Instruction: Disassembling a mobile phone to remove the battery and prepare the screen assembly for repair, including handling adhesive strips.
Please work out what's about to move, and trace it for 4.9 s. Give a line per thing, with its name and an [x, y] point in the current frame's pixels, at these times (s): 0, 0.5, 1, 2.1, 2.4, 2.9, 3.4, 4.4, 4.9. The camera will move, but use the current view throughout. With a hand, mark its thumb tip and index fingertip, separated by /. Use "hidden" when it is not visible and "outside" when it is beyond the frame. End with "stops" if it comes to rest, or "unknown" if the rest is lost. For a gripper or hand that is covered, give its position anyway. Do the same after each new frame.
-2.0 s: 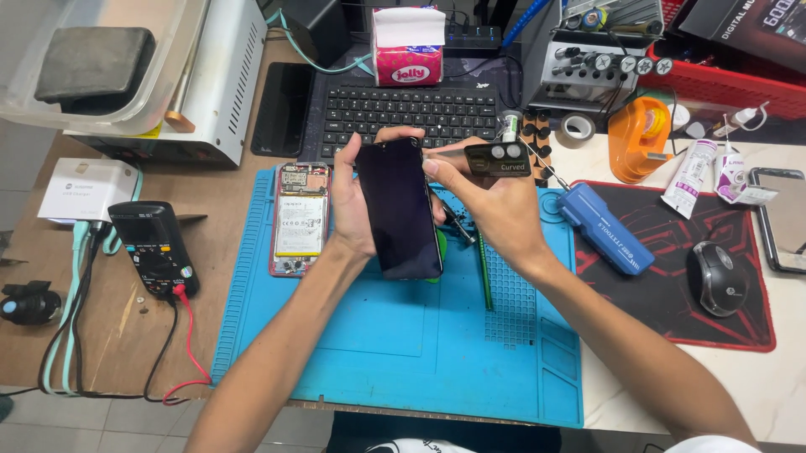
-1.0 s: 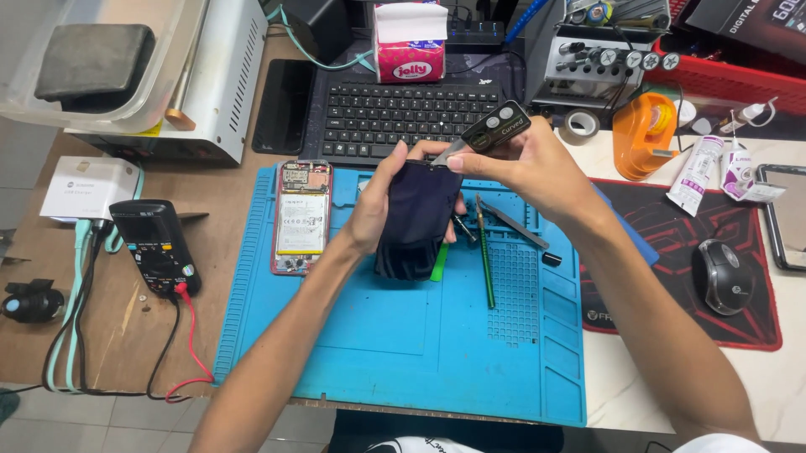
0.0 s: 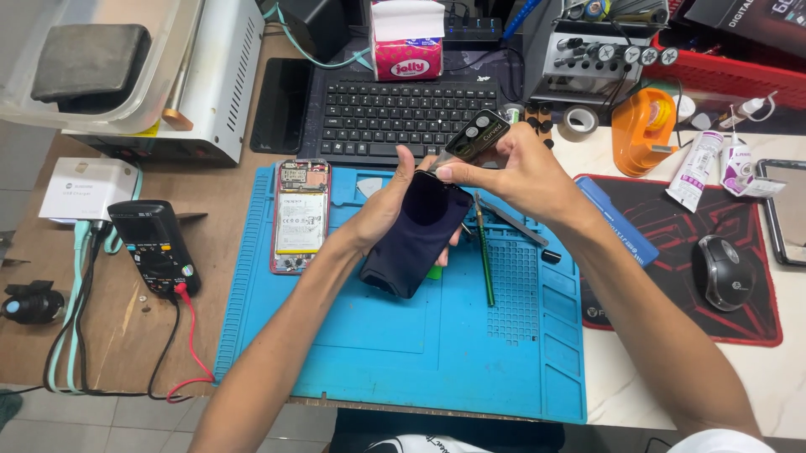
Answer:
phone screen panel with black front and silver back: [417, 234] [417, 238] [414, 240] [376, 145] [349, 158] [348, 163] [356, 165] [360, 172] [363, 173]
thin metal pry card with black Curved label: [470, 141] [466, 147] [460, 145] [495, 140] [459, 155] [456, 159] [449, 169] [437, 189] [445, 182]
left hand: [400, 150]/[470, 186] [409, 159]/[472, 174] [398, 143]/[474, 170] [352, 109]/[360, 81] [257, 126]/[337, 94] [258, 128]/[322, 86] [271, 129]/[337, 87] [288, 118]/[358, 86] [291, 123]/[355, 90]
right hand: [450, 177]/[453, 169] [436, 181]/[434, 171] [433, 197]/[429, 180] [445, 141]/[454, 137] [424, 168]/[429, 161] [420, 176]/[426, 168] [402, 184]/[413, 183] [405, 195]/[407, 200] [403, 196]/[402, 194]

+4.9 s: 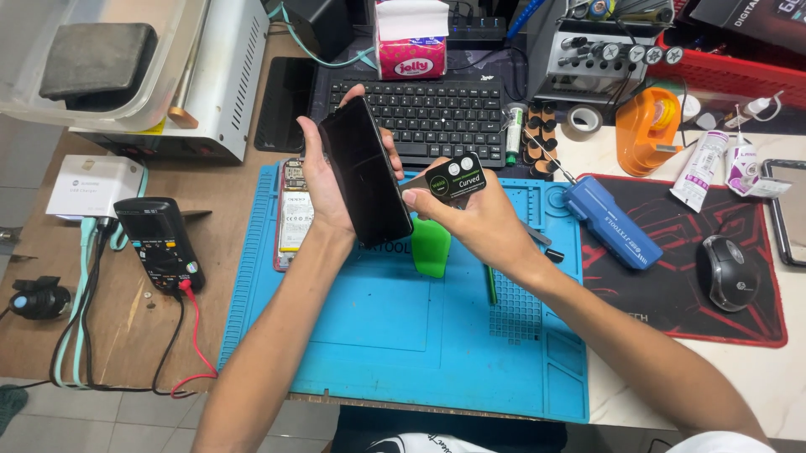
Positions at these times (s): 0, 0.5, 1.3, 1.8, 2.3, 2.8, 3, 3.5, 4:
phone screen panel with black front and silver back: [365, 171] [380, 180] [402, 197] [388, 182] [397, 192] [375, 174] [376, 175] [369, 172] [341, 164]
thin metal pry card with black Curved label: [447, 180] [457, 171] [468, 146] [448, 158] [449, 159] [440, 170] [441, 167] [440, 191] [415, 218]
left hand: [294, 121]/[358, 88] [305, 117]/[383, 94] [344, 121]/[418, 117] [319, 116]/[390, 100] [333, 122]/[404, 110] [299, 118]/[365, 96] [299, 121]/[363, 98] [295, 117]/[358, 97] [255, 136]/[303, 105]
right hand: [405, 194]/[404, 192] [411, 174]/[415, 172] [413, 154]/[423, 157] [427, 161]/[429, 165] [425, 162]/[428, 167] [420, 184]/[424, 186] [420, 177]/[420, 167] [432, 193]/[430, 189] [402, 221]/[404, 216]

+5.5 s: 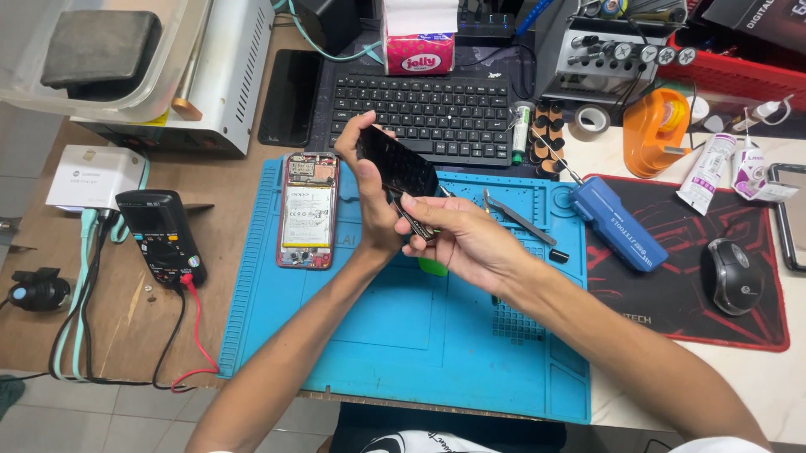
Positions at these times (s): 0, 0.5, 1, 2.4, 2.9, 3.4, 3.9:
phone screen panel with black front and silver back: [398, 167] [391, 165] [399, 167] [404, 163] [398, 163] [405, 167] [463, 141]
grey metal phone midframe: hidden [383, 173] [387, 177] [388, 175] [380, 175] [365, 178] [367, 159]
thin metal pry card with black Curved label: [413, 216] [359, 185] [370, 195] [384, 201] [379, 202] [372, 214] [396, 213]
left hand: [360, 163]/[373, 114] [304, 134]/[348, 112] [321, 127]/[369, 107] [331, 123]/[384, 102] [310, 127]/[364, 89] [297, 109]/[369, 91] [296, 109]/[363, 86]
right hand: [408, 197]/[392, 212] [429, 189]/[436, 168] [412, 221]/[420, 150] [405, 221]/[420, 161] [404, 218]/[422, 169] [419, 222]/[436, 169] [478, 193]/[477, 160]

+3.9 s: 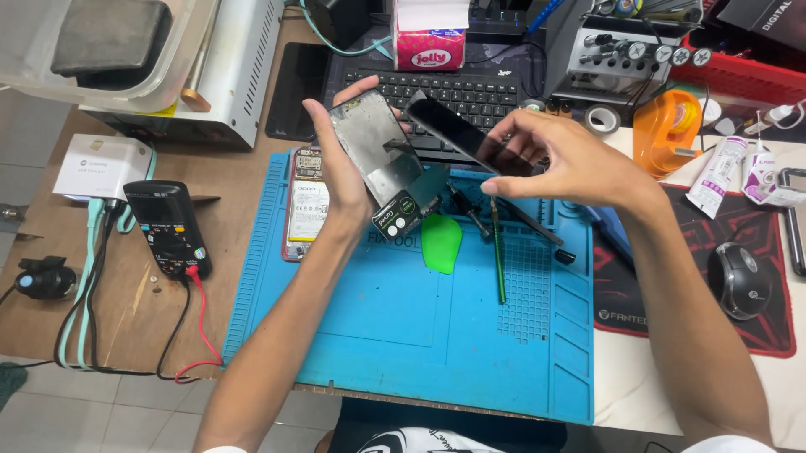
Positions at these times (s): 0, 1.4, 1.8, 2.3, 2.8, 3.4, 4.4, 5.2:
phone screen panel with black front and silver back: [474, 137] [452, 160] [447, 156] [437, 129] [433, 113] [447, 125] stops
grey metal phone midframe: [377, 154] [416, 223] [428, 223] stops
thin metal pry card with black Curved label: [405, 208] [426, 259] stops
left hand: [307, 102]/[374, 80] [420, 156]/[417, 157] [428, 132]/[435, 143] [403, 116]/[416, 117] [390, 115]/[403, 109] [410, 125]/[430, 117] [408, 116]/[421, 117] [406, 127]/[416, 126]
right hand: [488, 190]/[486, 156] [468, 200]/[437, 152] [470, 147]/[448, 156] [491, 129]/[467, 121] [508, 109]/[492, 103] [494, 114]/[515, 132] [497, 127]/[480, 114] [493, 126]/[480, 117]

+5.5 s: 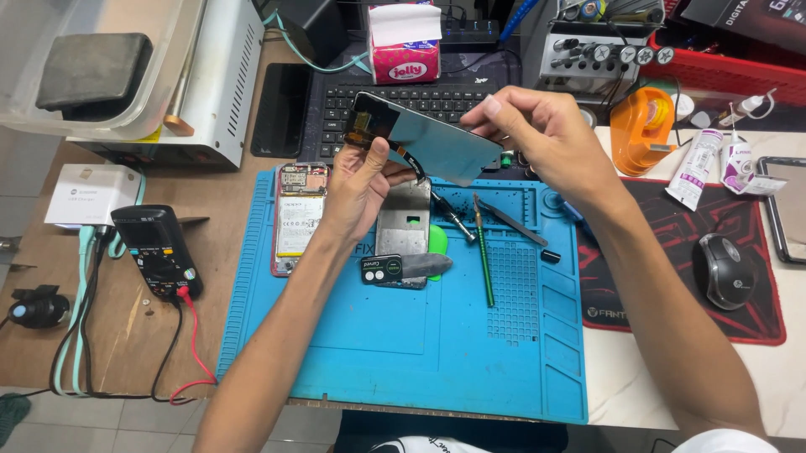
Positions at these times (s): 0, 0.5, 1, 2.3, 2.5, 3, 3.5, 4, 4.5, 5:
phone screen panel with black front and silver back: [423, 138] [428, 150] [407, 127] [425, 181] [441, 236] [419, 154] [430, 168] [442, 180] [445, 195] [459, 227]
left hand: [383, 140]/[394, 136] [392, 146]/[403, 139] [363, 123]/[378, 123] [404, 149]/[411, 147] [457, 202]/[456, 200] [401, 143]/[391, 136] [411, 147]/[405, 139] [430, 164]/[430, 154] [433, 177]/[434, 169] [456, 202]/[454, 195]
right hand: [480, 103]/[462, 117] [470, 151]/[469, 154] [502, 95]/[498, 131] [461, 127]/[468, 146] [449, 179]/[445, 172] [481, 149]/[473, 117] [474, 140]/[456, 133] [447, 161]/[441, 157] [437, 165]/[444, 163] [425, 169]/[421, 165]

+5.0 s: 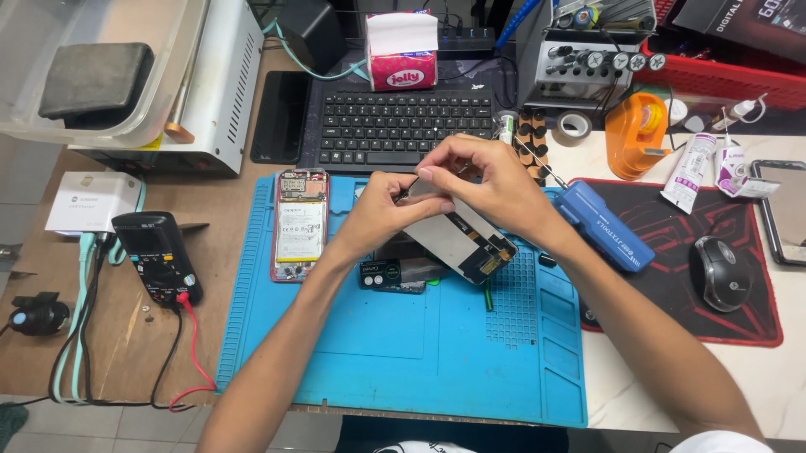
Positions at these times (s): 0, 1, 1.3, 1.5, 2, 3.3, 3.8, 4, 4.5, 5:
phone screen panel with black front and silver back: [457, 232] [457, 215] [458, 221] [461, 223] [457, 220] [455, 241] [422, 215] [425, 214] [406, 190] [346, 215]
left hand: [453, 208]/[452, 200] [432, 181]/[446, 185] [433, 186]/[446, 193] [432, 187]/[445, 194] [432, 181]/[447, 188] [440, 204]/[447, 200] [427, 168]/[434, 164] [429, 166]/[435, 165] [399, 146]/[403, 142] [320, 139]/[330, 159]
right hand: [422, 175]/[418, 171] [446, 175]/[423, 165] [438, 174]/[427, 168] [430, 172]/[427, 173] [439, 174]/[426, 167] [426, 180]/[422, 176] [449, 143]/[448, 152] [453, 133]/[453, 147] [421, 183]/[412, 162] [364, 210]/[371, 194]

